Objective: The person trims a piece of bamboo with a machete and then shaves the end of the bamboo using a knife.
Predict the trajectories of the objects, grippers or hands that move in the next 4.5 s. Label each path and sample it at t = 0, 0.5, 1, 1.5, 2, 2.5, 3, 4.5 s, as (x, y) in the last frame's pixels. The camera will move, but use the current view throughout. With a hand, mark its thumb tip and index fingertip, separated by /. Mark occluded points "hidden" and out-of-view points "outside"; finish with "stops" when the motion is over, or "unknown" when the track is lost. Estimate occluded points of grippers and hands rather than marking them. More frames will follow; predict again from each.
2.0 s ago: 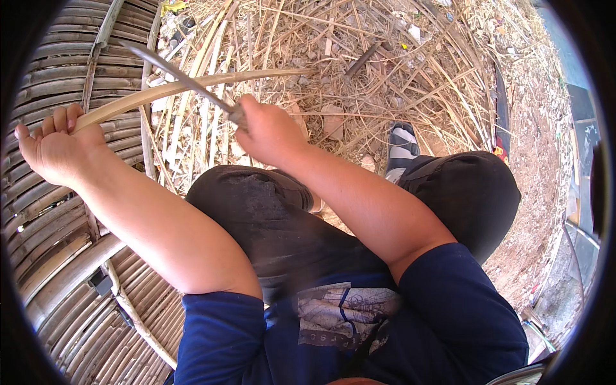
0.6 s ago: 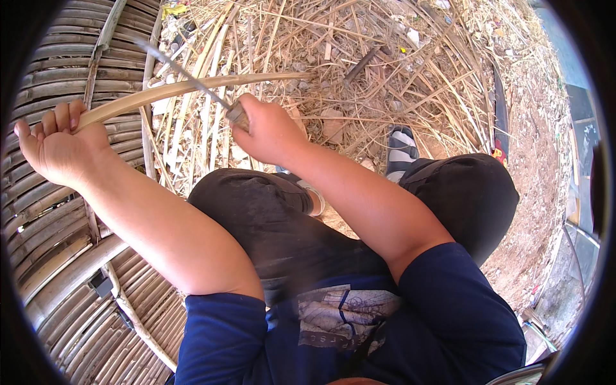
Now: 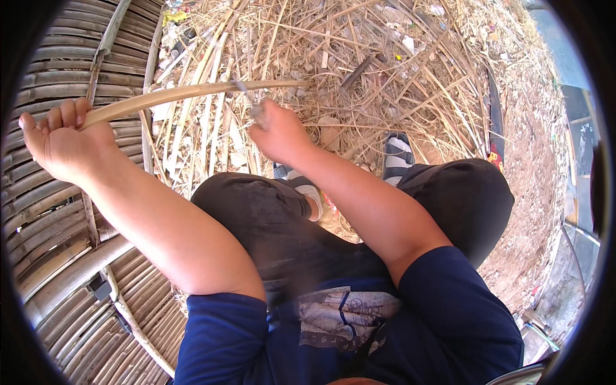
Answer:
machete with wooden handle: (247, 95) (295, 97) (271, 103) (194, 96) (249, 98) (307, 101) (238, 93) (292, 99)
right hand: (252, 131)/(262, 119) (296, 130)/(302, 121) (281, 139)/(286, 127) (237, 146)/(239, 131) (256, 133)/(263, 120) (310, 137)/(321, 129) (273, 139)/(280, 125) (295, 131)/(302, 122)

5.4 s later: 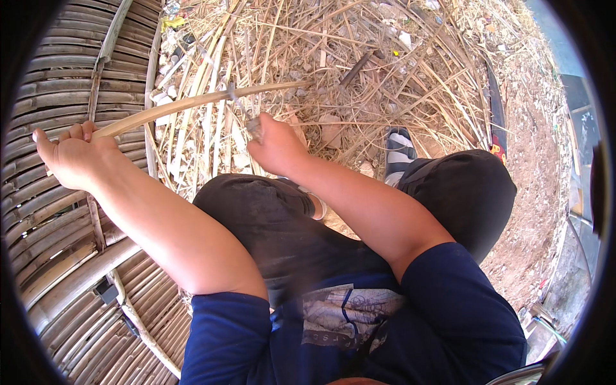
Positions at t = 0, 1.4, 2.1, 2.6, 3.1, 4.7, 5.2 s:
long bamboo strip: (191, 102) (187, 82) (186, 90) (192, 89) (192, 93) hidden hidden
machete with wooden handle: (239, 104) (296, 98) (307, 99) (317, 106) (320, 108) (320, 105) (311, 95)
right hand: (253, 142)/(258, 128) (292, 127)/(302, 116) (312, 134)/(324, 127) (326, 145)/(335, 134) (319, 143)/(321, 139) (322, 137)/(326, 132) (312, 128)/(320, 121)

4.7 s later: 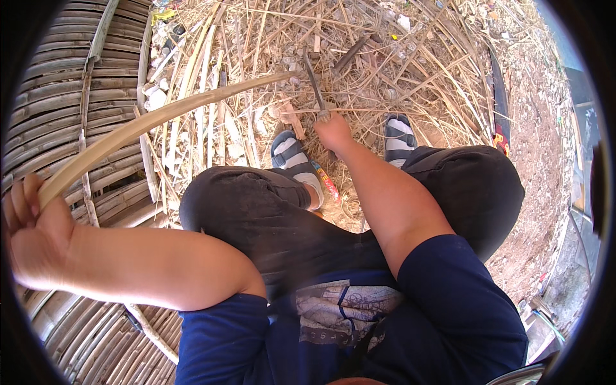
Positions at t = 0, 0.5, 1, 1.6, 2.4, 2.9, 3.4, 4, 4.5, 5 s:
long bamboo strip: hidden hidden hidden (160, 102) (136, 107) hidden hidden hidden (29, 105) (35, 101)
machete with wooden handle: (316, 91) (305, 81) (278, 88) (262, 93) (305, 98) outside hidden hidden hidden hidden
right hand: (318, 124)/(323, 119) (308, 115)/(316, 107) (294, 125)/(303, 114) (266, 127)/(269, 112) (311, 133)/(318, 120) (282, 36)/(292, 21) outside (195, 248)/(180, 45) (186, 234)/(180, 64) (170, 273)/(192, 85)

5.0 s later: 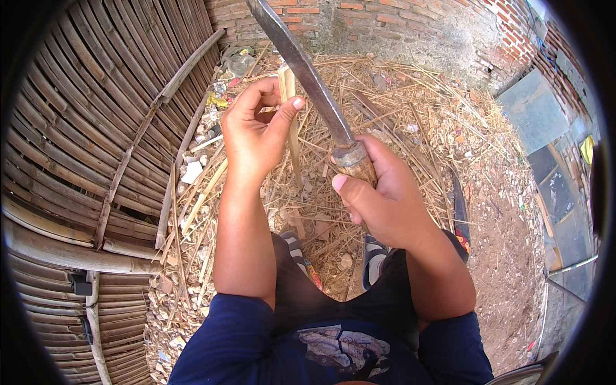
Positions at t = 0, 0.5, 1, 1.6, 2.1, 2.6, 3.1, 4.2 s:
long bamboo strip: (293, 130) (289, 129) (291, 114) (291, 114) (281, 124) (284, 126) (292, 132) (292, 132)
machete with wooden handle: (316, 91) (314, 90) (312, 92) (288, 93) (253, 111) (248, 118) (241, 121) (139, 105)
left hand: (300, 103)/(285, 84) (295, 102)/(280, 84) (253, 92)/(253, 93) (303, 150)/(307, 163) (245, 180)/(261, 184) (224, 190)/(244, 196) (212, 180)/(228, 192) (137, 171)/(149, 177)
right hand: (339, 181)/(338, 162) (338, 182)/(337, 164) (325, 173)/(360, 107) (291, 183)/(329, 110) (272, 133)/(283, 104) (272, 129)/(280, 126) (291, 128)/(307, 99) (341, 186)/(341, 187)

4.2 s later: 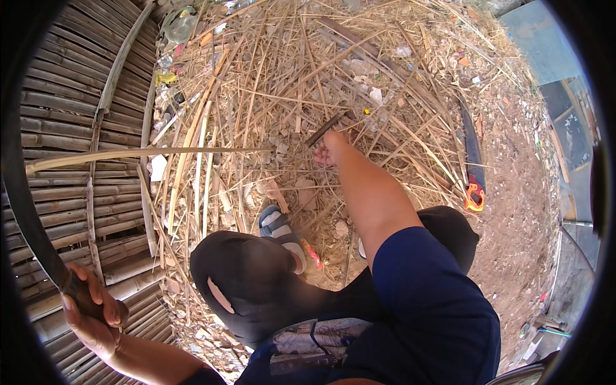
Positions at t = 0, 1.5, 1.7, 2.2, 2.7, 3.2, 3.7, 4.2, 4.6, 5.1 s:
machete with wooden handle: (31, 226) (45, 202) (46, 223) (54, 223) (58, 233) (58, 228) (53, 215) (64, 225) (66, 225) (60, 217)
left hand: (62, 292)/(78, 271) (92, 295)/(124, 277) (94, 307)/(125, 286) (94, 301)/(128, 281) (94, 304)/(130, 279) (95, 300)/(132, 274) (90, 289)/(124, 263) (94, 295)/(130, 266) (97, 298)/(135, 270) (93, 285)/(125, 263)
right hand: (322, 139)/(324, 137) (469, 4)/outside unknown

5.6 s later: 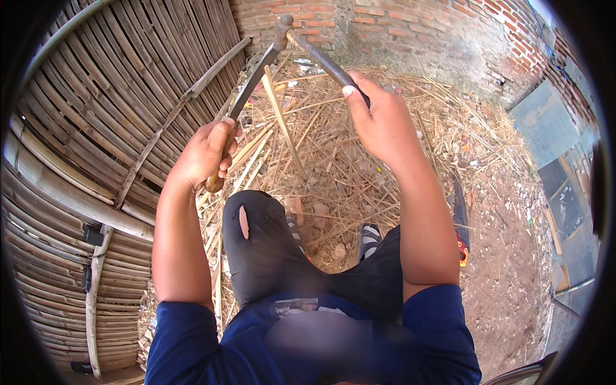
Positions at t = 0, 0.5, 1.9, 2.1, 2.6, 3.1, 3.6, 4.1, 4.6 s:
machete with wooden handle: (246, 90) (254, 95) (259, 97) (255, 104) (259, 104) (263, 109) stops
hammer with dark handle: (325, 63) (323, 66) (338, 142) (349, 67) (332, 66) (316, 87) (319, 94) (319, 90) (328, 83)
left hand: (232, 121)/(239, 136) (237, 123)/(243, 141) (239, 130)/(241, 146) (237, 135)/(240, 149) (237, 135)/(240, 149) (243, 137)/(239, 157) (248, 136)/(243, 155) (253, 148)/(244, 147) (249, 142)/(239, 151)
right hand: (349, 90)/(351, 75) (349, 96)/(350, 83) (353, 146)/(348, 136) (378, 97)/(369, 73) (359, 93)/(352, 66) (343, 111)/(333, 92) (346, 108)/(335, 89) (346, 114)/(335, 96) (354, 107)/(347, 86)

